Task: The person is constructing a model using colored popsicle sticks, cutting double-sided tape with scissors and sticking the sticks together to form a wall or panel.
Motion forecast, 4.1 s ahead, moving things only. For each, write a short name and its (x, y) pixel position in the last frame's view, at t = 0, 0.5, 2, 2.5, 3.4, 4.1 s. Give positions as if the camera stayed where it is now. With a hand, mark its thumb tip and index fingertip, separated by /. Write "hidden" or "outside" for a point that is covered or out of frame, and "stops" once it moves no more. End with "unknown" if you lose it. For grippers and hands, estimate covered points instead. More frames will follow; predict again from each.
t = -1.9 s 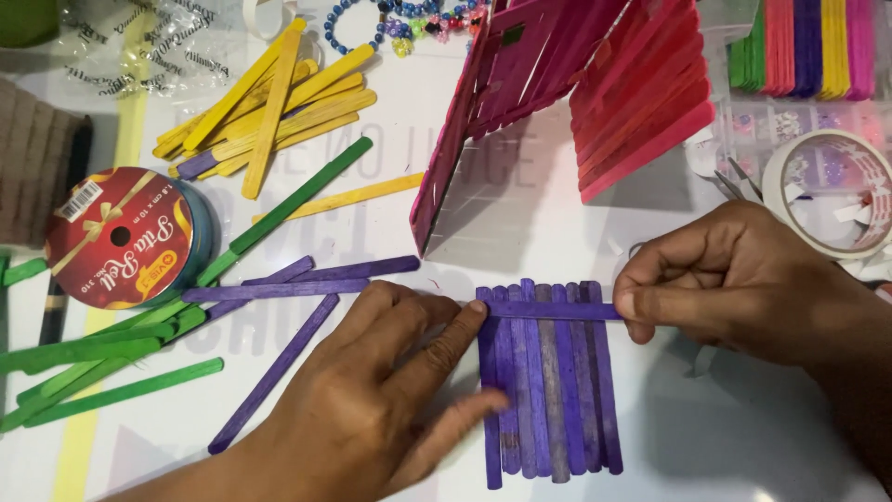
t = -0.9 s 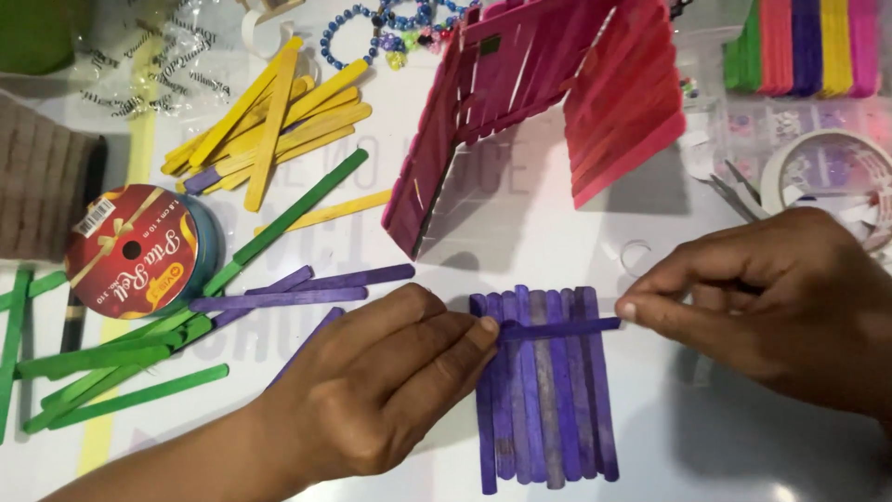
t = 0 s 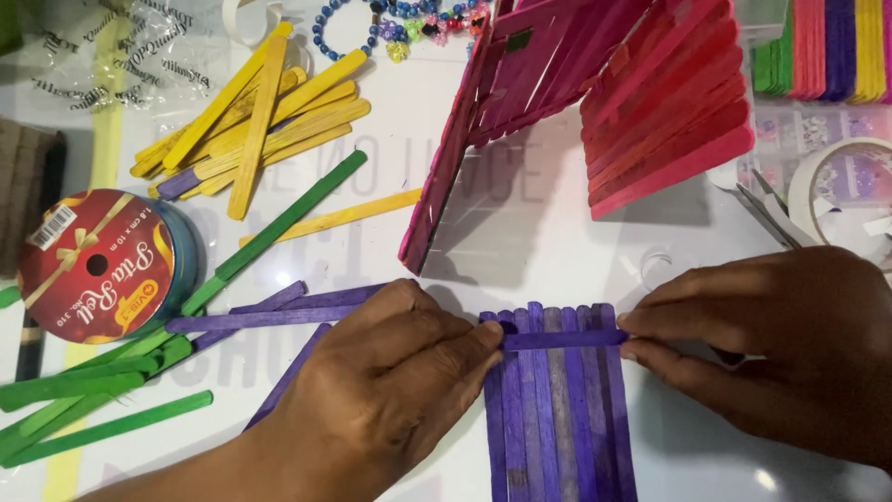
left hand: (501, 363)/(498, 333) (493, 355)/(500, 327) (478, 339)/(486, 323) (481, 336)/(488, 324) (473, 336)/(487, 319) (489, 338)/(485, 321)
right hand: (626, 350)/(625, 334) (635, 335)/(626, 327) (630, 339)/(617, 325) (627, 334)/(615, 323) (629, 344)/(616, 320) (638, 341)/(613, 314)

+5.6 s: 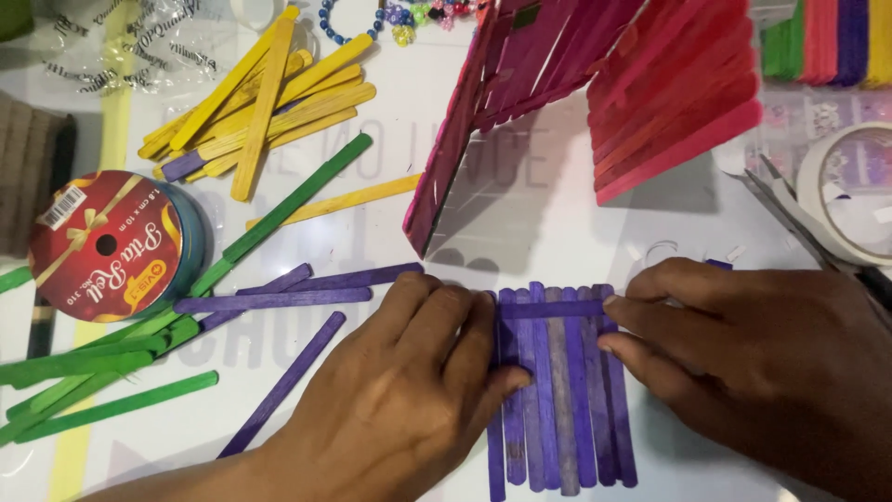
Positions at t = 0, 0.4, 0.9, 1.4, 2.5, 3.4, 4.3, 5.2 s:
left hand: (537, 370)/(488, 318) (537, 374)/(484, 316) (509, 390)/(463, 322) (512, 396)/(483, 308) outside/(567, 396) (544, 465)/(598, 433) (540, 462)/(596, 421) (540, 460)/(598, 423)
right hand: (621, 338)/(613, 312) (609, 341)/(621, 316) (622, 339)/(638, 300) (580, 390)/(568, 293) (634, 373)/(609, 298) (628, 373)/(605, 297) (632, 370)/(605, 300) (636, 365)/(604, 284)

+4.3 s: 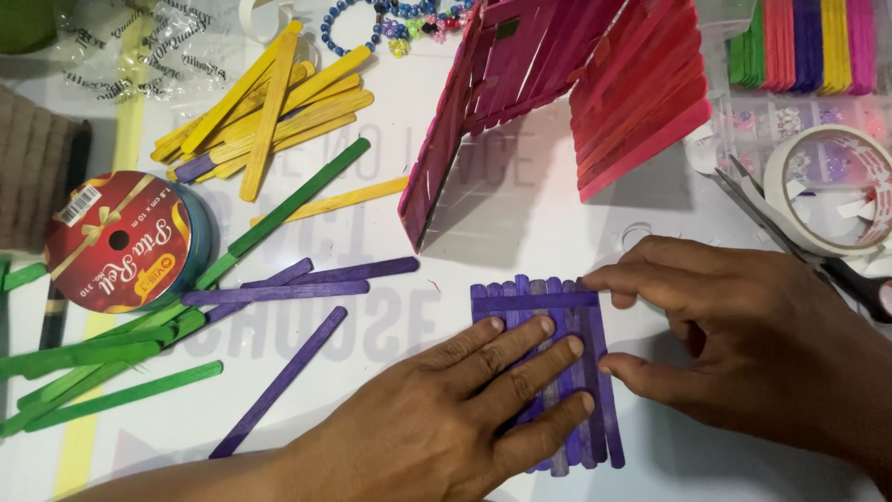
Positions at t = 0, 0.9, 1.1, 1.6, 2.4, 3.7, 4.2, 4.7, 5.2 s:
left hand: (530, 444)/(583, 405) (530, 442)/(585, 406) (534, 442)/(587, 406) (529, 447)/(589, 405) (527, 460)/(588, 409) (528, 448)/(587, 407) (532, 444)/(602, 423) (524, 466)/(605, 419) outside/(603, 419)
right hand: (616, 358)/(590, 292) (620, 354)/(589, 278) (614, 363)/(592, 280) (607, 368)/(588, 283) (615, 366)/(600, 281) (615, 366)/(599, 274) (609, 360)/(588, 285) (606, 356)/(586, 279) (605, 360)/(588, 275)

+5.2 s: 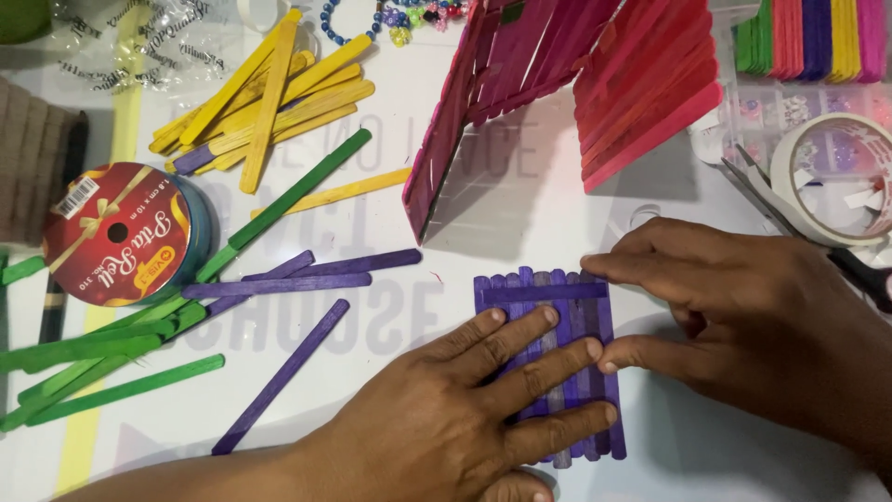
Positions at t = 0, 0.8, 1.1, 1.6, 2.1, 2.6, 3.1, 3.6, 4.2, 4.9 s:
short purple popsicle stick crosspiece: (546, 293) (544, 292) (542, 292) (543, 293) (544, 291) (544, 292) (553, 295) (553, 295) (562, 313) (549, 313)
left hand: (552, 500)/(607, 412) (553, 487)/(606, 414) (551, 484)/(606, 413) (549, 485)/(607, 414) (551, 483)/(608, 409) (556, 488)/(609, 407) outside/(609, 393) (538, 386)/(489, 264) (539, 400)/(494, 305) (538, 373)/(549, 341)
right hand: (609, 353)/(592, 267) (603, 306)/(575, 264) (600, 296)/(521, 280) (547, 324)/(508, 283) (598, 304)/(562, 299) (673, 264)/(614, 287) (619, 323)/(599, 219) (605, 360)/(592, 260) (609, 357)/(574, 275) (598, 328)/(588, 298)

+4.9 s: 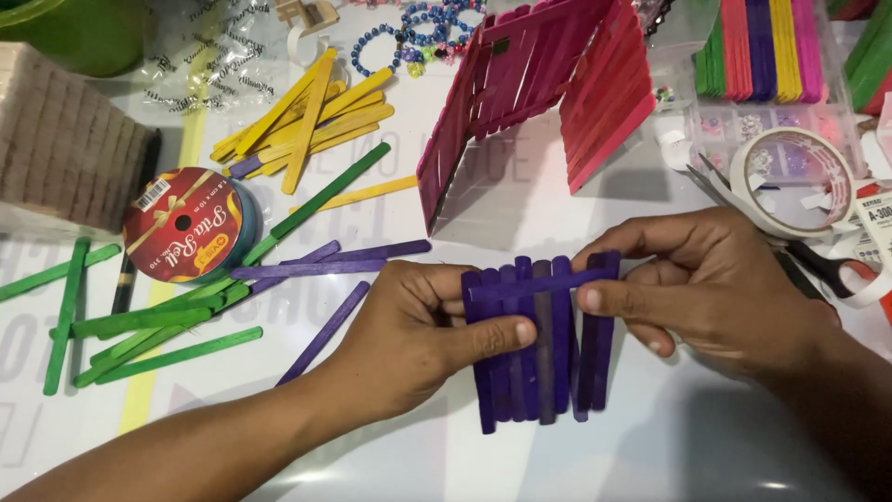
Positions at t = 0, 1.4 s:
short purple popsicle stick crosspiece: (541, 286) (529, 299)
purple popsicle stick panel: (541, 342) (525, 354)
left hand: (531, 333)/(542, 311) (533, 309)/(484, 346)
right hand: (585, 305)/(577, 282) (615, 288)/(554, 267)

